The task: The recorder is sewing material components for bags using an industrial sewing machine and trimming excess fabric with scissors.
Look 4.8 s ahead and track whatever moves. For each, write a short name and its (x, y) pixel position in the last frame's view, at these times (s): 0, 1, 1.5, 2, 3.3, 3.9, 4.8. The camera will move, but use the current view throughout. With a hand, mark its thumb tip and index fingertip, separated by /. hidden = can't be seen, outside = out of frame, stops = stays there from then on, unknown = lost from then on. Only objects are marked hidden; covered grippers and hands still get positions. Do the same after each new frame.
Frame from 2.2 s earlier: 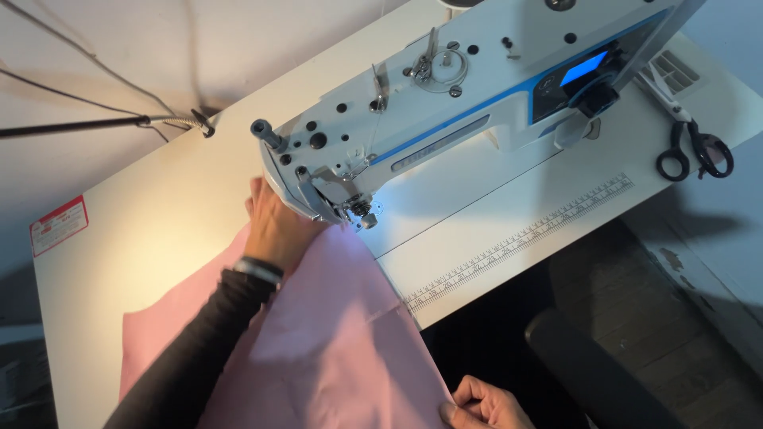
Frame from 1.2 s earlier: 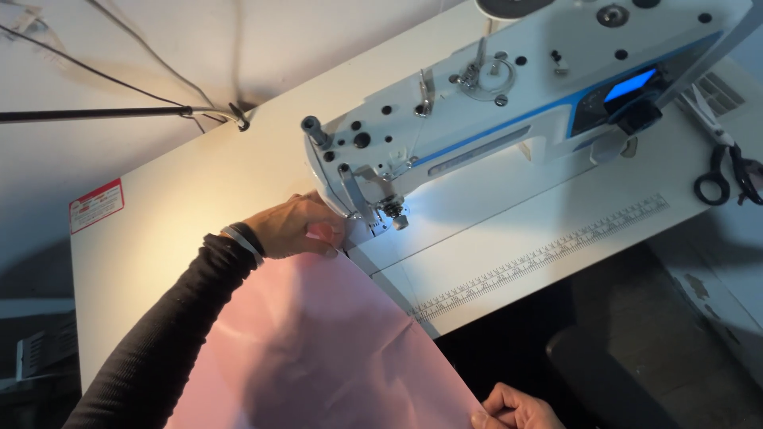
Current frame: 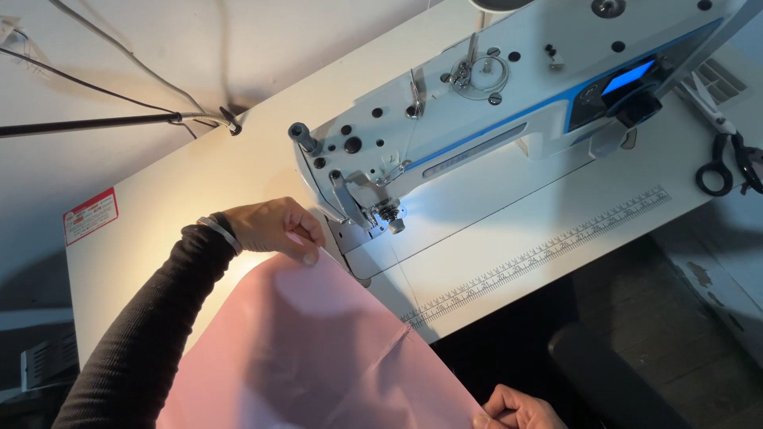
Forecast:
pink fabric panel with black backing: (298, 379) (304, 376) (311, 357) (321, 361) (303, 341) (299, 336) (271, 333)
left hand: (313, 259)/(320, 254) (328, 249)/(328, 245) (344, 209)/(348, 186) (354, 201)/(356, 170) (363, 226)/(363, 204) (351, 189)/(350, 166) unknown
right hand: (480, 419)/(487, 416) (476, 410)/(482, 413) (466, 409)/(473, 418) (465, 416)/(468, 422) (444, 401)/(452, 412) (448, 402)/(455, 407) (452, 385)/(463, 389)

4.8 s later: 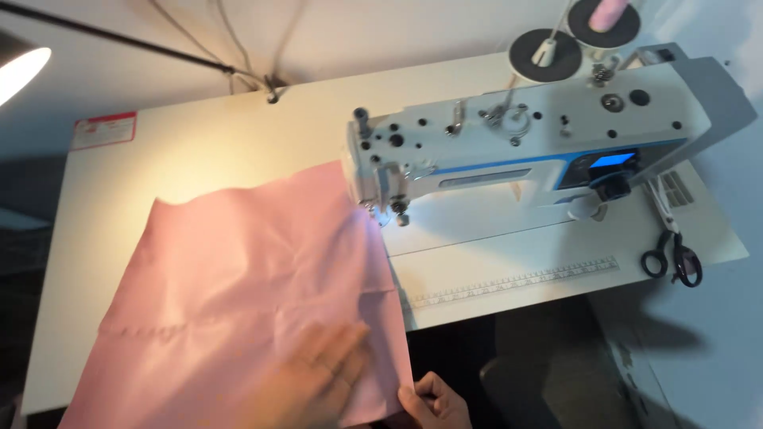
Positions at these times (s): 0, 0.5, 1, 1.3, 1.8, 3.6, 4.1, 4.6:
pink fabric panel with black backing: (244, 310) (252, 320) (235, 336) (255, 335) (255, 332) hidden (249, 317) (256, 333)
right hand: (407, 395)/(417, 401) (423, 385)/(425, 391) (547, 233)/(555, 215) (568, 233)/(581, 207) (569, 237)/(580, 213) (530, 284)/(534, 268) (424, 349)/(418, 354) (391, 315)/(395, 318)

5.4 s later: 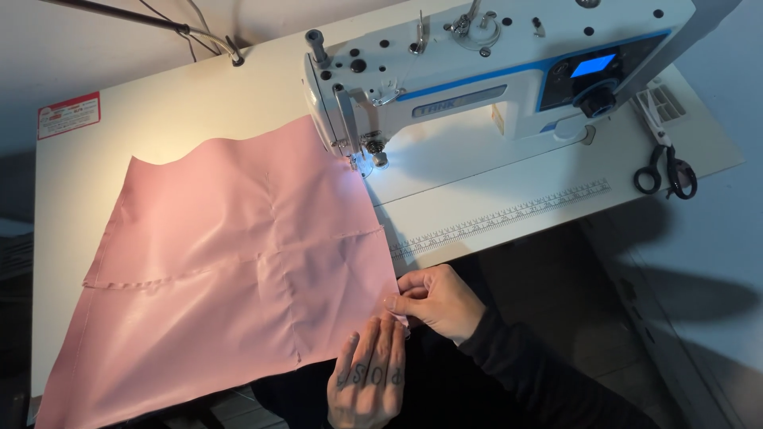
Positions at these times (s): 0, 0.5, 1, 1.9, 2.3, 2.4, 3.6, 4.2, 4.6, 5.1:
pink fabric panel with black backing: (232, 260) (230, 268) (230, 268) (229, 253) (227, 246) (229, 245) (214, 220) (217, 206) (213, 204) (207, 191)
left hand: (392, 351)/(392, 322) (388, 351)/(390, 321) (350, 236)/(350, 195) (356, 216)/(355, 182) (355, 215)/(354, 177) (357, 217)/(354, 176) (345, 212)/(351, 180) (345, 193)/(343, 179) (351, 221)/(349, 180) (338, 204)/(345, 171)
right hand: (389, 302)/(387, 304) (395, 313)/(393, 312) (392, 311)/(391, 310) (392, 282)/(393, 280) (390, 280)/(395, 270) (387, 282)/(390, 256) (378, 261)/(375, 253) (371, 247)/(373, 243) (367, 242)/(368, 235) (362, 231)/(360, 226)

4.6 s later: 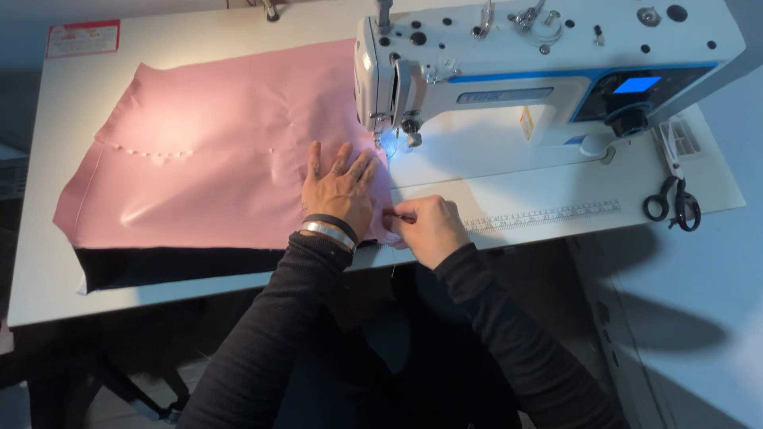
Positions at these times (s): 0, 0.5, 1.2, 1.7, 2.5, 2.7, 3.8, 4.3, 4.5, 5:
pink fabric panel with black backing: (236, 151) (232, 137) (234, 134) (247, 141) (238, 132) (240, 129) (220, 127) (221, 122) stops
left hand: (369, 195)/(374, 155) (359, 176)/(371, 145) (367, 222)/(372, 203) (368, 221)/(375, 204) (380, 264)/(382, 171) (376, 249)/(373, 175) (375, 237)/(370, 205) (378, 221)/(369, 195) (378, 216)/(370, 190) (379, 206)/(371, 187)
right hand: (386, 218)/(386, 212) (383, 207)/(381, 201) (404, 213)/(399, 199) (394, 226)/(391, 209) (389, 232)/(380, 215) (388, 233)/(382, 214) (392, 229)/(379, 202) (389, 215)/(377, 192) (390, 209)/(379, 190) (391, 209)/(386, 195)

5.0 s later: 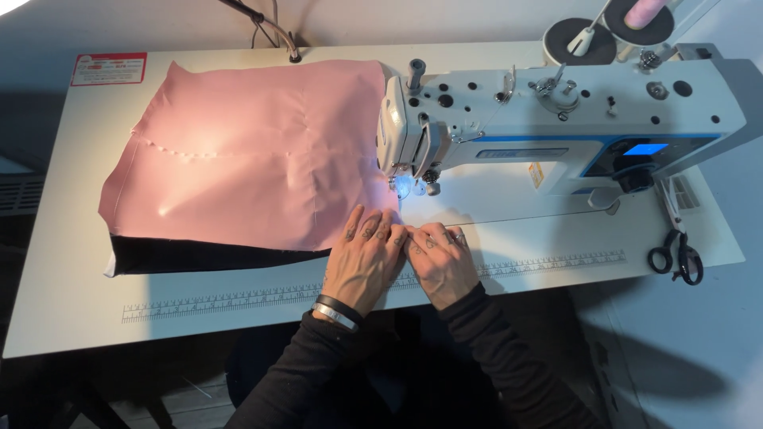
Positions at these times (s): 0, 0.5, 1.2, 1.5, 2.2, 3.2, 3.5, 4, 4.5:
pink fabric panel with black backing: (253, 158) (258, 148) (258, 135) (257, 131) (250, 134) (253, 120) (253, 118) (254, 114) (251, 109)
left hand: (401, 248)/(394, 229) (396, 235)/(393, 215) (390, 226)/(386, 204) (389, 225)/(387, 204) (388, 221)/(382, 208) (380, 210)/(385, 197) (378, 206)/(385, 194) (376, 197)/(385, 186) (375, 187)/(380, 183)
right hand: (413, 252)/(408, 238) (409, 234)/(404, 223) (407, 219)/(399, 206) (410, 222)/(400, 206) (409, 231)/(394, 200) (410, 232)/(400, 206) (410, 238)/(404, 216) (536, 219)/(540, 200) (595, 224)/(602, 199)

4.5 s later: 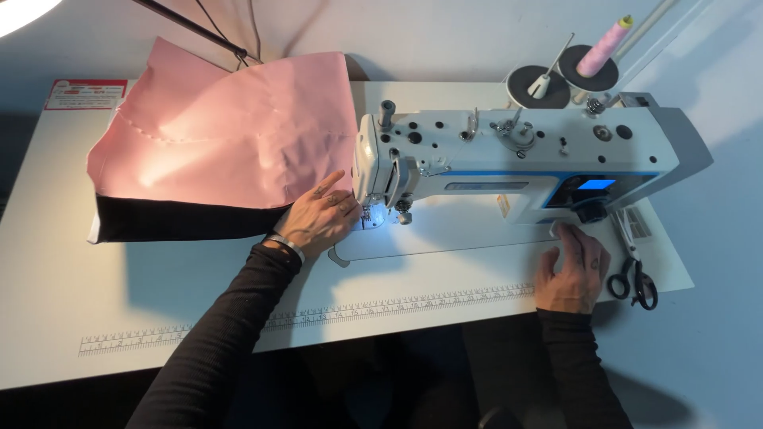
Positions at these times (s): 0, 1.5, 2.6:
left hand: (350, 213)/(355, 209) (350, 221)/(358, 213) (349, 229)/(358, 211)

